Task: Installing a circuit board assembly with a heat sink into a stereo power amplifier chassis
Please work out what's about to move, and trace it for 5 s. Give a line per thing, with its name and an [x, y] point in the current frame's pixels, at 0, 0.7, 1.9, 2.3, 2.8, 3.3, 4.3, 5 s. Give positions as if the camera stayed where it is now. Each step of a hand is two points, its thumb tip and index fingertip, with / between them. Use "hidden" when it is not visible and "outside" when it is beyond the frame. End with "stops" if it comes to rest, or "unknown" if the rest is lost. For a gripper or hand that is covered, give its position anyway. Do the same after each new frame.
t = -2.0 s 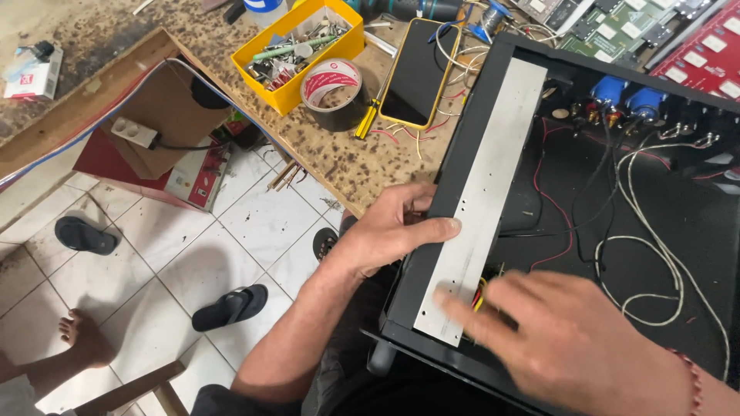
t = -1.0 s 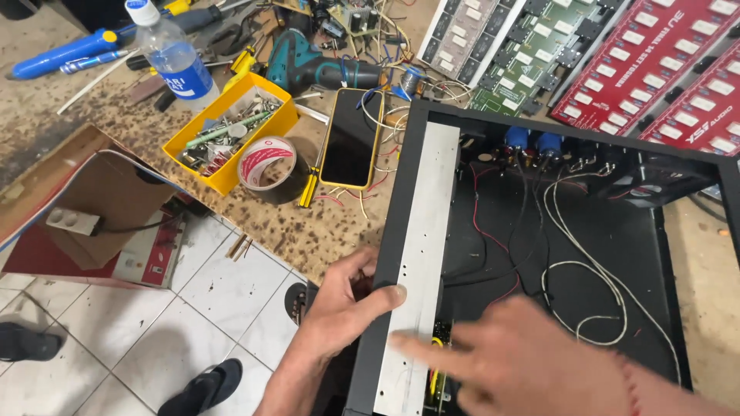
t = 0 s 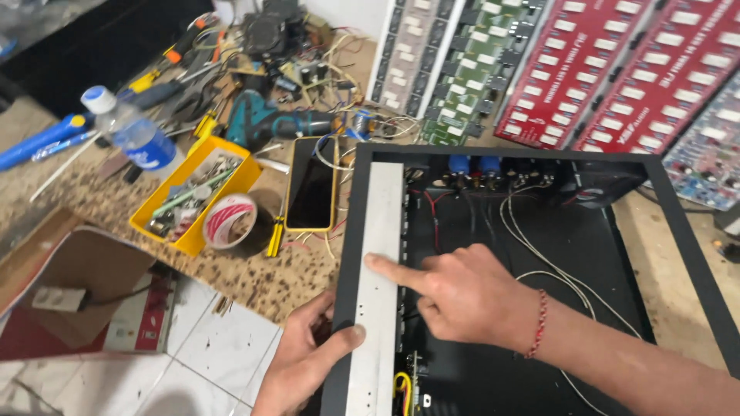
bunch of red and black wires: [437, 225] [437, 225] [439, 251] [461, 249] [445, 237] [487, 326] stops
left hand: [363, 329]/[367, 303] [369, 309]/[366, 289] [370, 309]/[366, 298] [375, 308]/[368, 288] [375, 308]/[376, 299] [376, 310]/[376, 282] [371, 310]/[369, 266] [368, 312]/[349, 270]
right hand: [435, 298]/[367, 259] [458, 243]/[419, 194] [459, 295]/[454, 306] [510, 292]/[494, 295] [464, 265]/[457, 269] [438, 257]/[396, 227] [448, 275]/[395, 234] [442, 284]/[394, 234]

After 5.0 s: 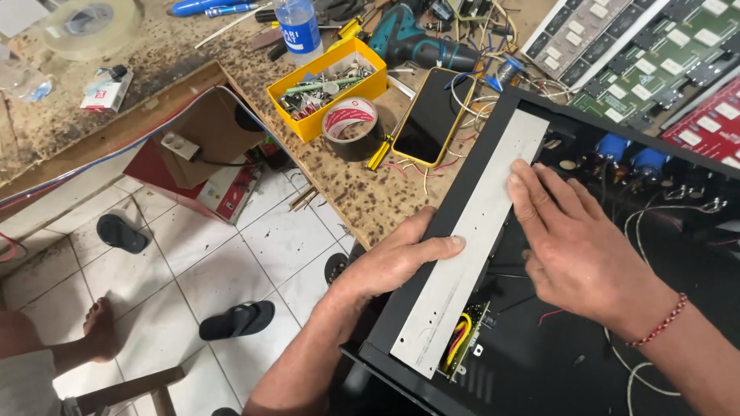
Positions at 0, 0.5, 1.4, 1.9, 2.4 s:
left hand: [458, 239]/[441, 203] [451, 241]/[450, 212] [453, 240]/[465, 218] [455, 244]/[458, 232] [453, 244]/[462, 227]
right hand: [529, 255]/[511, 181] [529, 249]/[503, 180] outside outside outside

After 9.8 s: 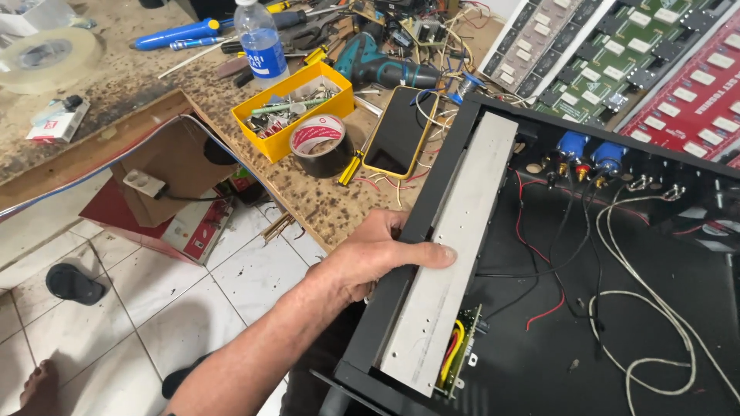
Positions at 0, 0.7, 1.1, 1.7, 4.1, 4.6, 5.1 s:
aluminium heat sink with circuit board assembly: [456, 250] [450, 255] [445, 243] [445, 243] [442, 253] [450, 259] [475, 275]
left hand: [452, 253]/[434, 250] [450, 256]/[443, 241] [436, 256]/[424, 258] [443, 245]/[436, 244] [454, 226]/[455, 216] [439, 245]/[432, 245] [438, 266]/[450, 249]
right hand: [683, 401]/[659, 375] outside outside outside outside outside [604, 332]/[628, 283]

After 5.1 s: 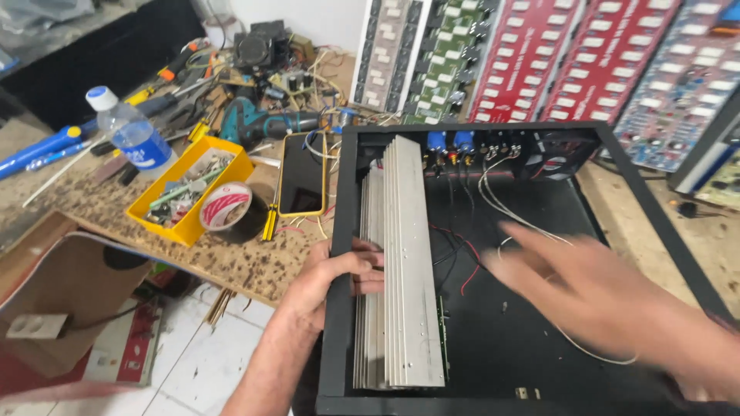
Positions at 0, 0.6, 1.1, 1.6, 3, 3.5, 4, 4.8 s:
aluminium heat sink with circuit board assembly: [402, 263] [412, 268] [412, 267] [452, 250] [650, 117] outside outside outside
left hand: [371, 269]/[377, 252] [371, 258]/[384, 253] [369, 246]/[373, 252] [369, 246]/[385, 264] [689, 172]/[661, 70] outside outside outside
right hand: [495, 263]/[503, 223] [383, 225]/[419, 217] [364, 229]/[406, 212] [412, 229]/[433, 203] unknown

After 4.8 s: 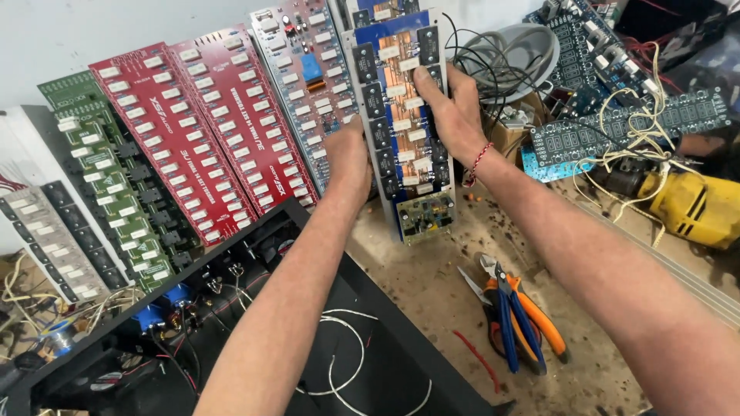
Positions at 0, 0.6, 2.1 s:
aluminium heat sink with circuit board assembly: [405, 127] [401, 117] [312, 225]
left hand: [366, 126]/[367, 135] [362, 135]/[358, 118] outside
right hand: [414, 71]/[410, 64] [406, 71]/[413, 68] outside/[342, 404]

